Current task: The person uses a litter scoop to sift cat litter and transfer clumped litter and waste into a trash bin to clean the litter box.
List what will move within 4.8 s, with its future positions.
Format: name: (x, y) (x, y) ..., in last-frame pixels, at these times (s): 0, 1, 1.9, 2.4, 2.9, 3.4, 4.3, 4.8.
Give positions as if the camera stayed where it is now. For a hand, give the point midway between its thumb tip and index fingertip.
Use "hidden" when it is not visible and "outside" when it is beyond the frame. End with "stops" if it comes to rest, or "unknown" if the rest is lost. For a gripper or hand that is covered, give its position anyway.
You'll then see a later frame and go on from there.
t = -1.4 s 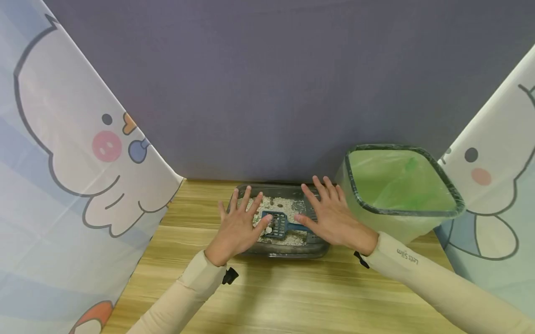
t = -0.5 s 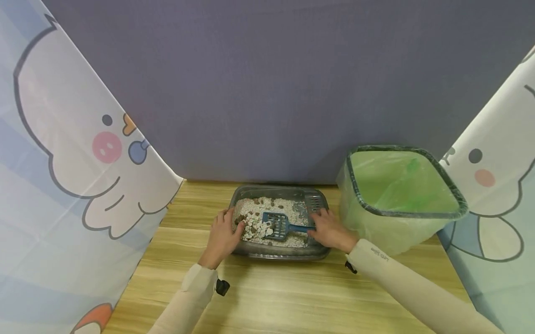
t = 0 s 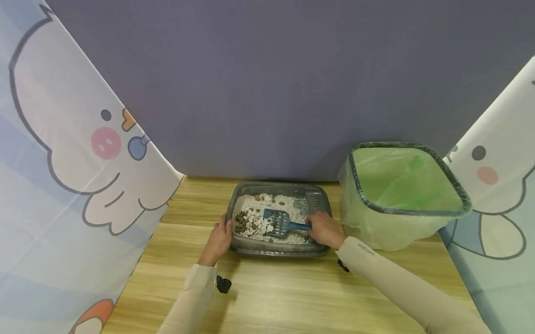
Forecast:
blue slotted litter scoop: (284, 224) (295, 232) (275, 229) (271, 227) (271, 210) (278, 201) (281, 196) (279, 195)
right hand: (307, 233) (309, 238) (286, 237) (282, 237) (288, 225) (297, 218) (302, 212) (302, 211)

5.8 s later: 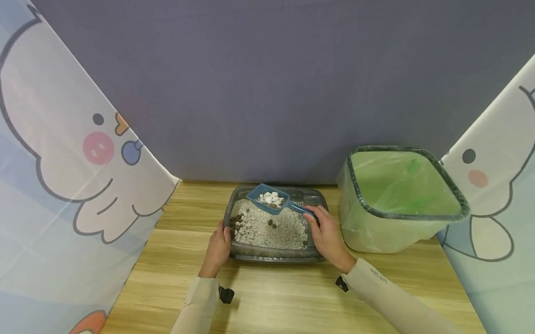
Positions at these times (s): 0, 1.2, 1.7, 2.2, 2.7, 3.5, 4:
blue slotted litter scoop: (278, 201) (397, 162) (412, 175) (415, 168) (382, 158) (295, 222) (292, 226)
right hand: (304, 214) (435, 186) (444, 190) (450, 184) (420, 177) (312, 226) (305, 228)

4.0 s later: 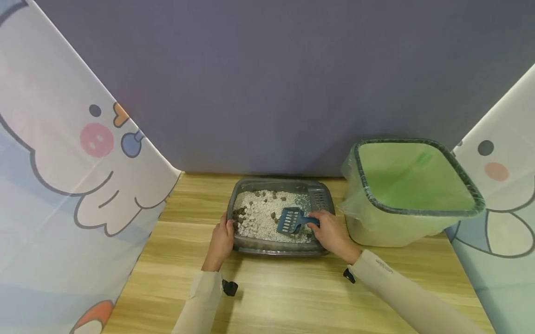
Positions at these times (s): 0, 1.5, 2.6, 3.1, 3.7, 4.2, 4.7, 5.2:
blue slotted litter scoop: (295, 221) (261, 219) (276, 199) (284, 195) (287, 191) (284, 199) stops
right hand: (309, 223) (277, 225) (299, 213) (307, 209) stops

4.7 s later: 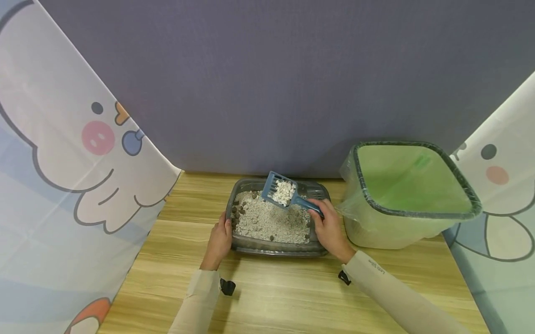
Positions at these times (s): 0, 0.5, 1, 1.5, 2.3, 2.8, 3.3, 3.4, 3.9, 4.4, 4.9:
blue slotted litter scoop: (288, 194) (286, 197) (283, 191) (289, 183) (284, 193) (304, 179) (386, 162) (405, 161) (418, 169) (423, 154) (323, 189)
right hand: (309, 208) (308, 208) (307, 205) (314, 199) (311, 202) (340, 192) (430, 184) (448, 183) (469, 186) (467, 182) (360, 205)

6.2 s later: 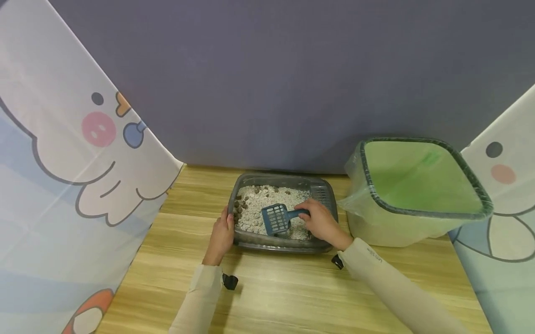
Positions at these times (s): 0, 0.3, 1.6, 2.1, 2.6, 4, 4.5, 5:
blue slotted litter scoop: (282, 218) (285, 226) (260, 209) (275, 190) (280, 186) (288, 189) (291, 184) (304, 172)
right hand: (297, 216) (301, 226) (281, 216) (299, 206) (304, 205) (313, 204) (319, 202) (339, 191)

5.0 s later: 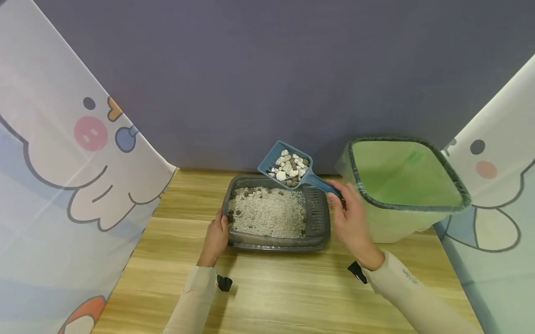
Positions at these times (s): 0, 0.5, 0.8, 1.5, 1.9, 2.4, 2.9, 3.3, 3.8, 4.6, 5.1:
blue slotted litter scoop: (296, 171) (378, 145) (422, 146) (426, 152) (340, 170) (284, 214) (274, 222) (259, 226) (255, 221) (250, 221) (261, 197)
right hand: (330, 188) (420, 164) (468, 161) (475, 170) (380, 191) (301, 220) (287, 222) (273, 231) (270, 226) (267, 223) (283, 209)

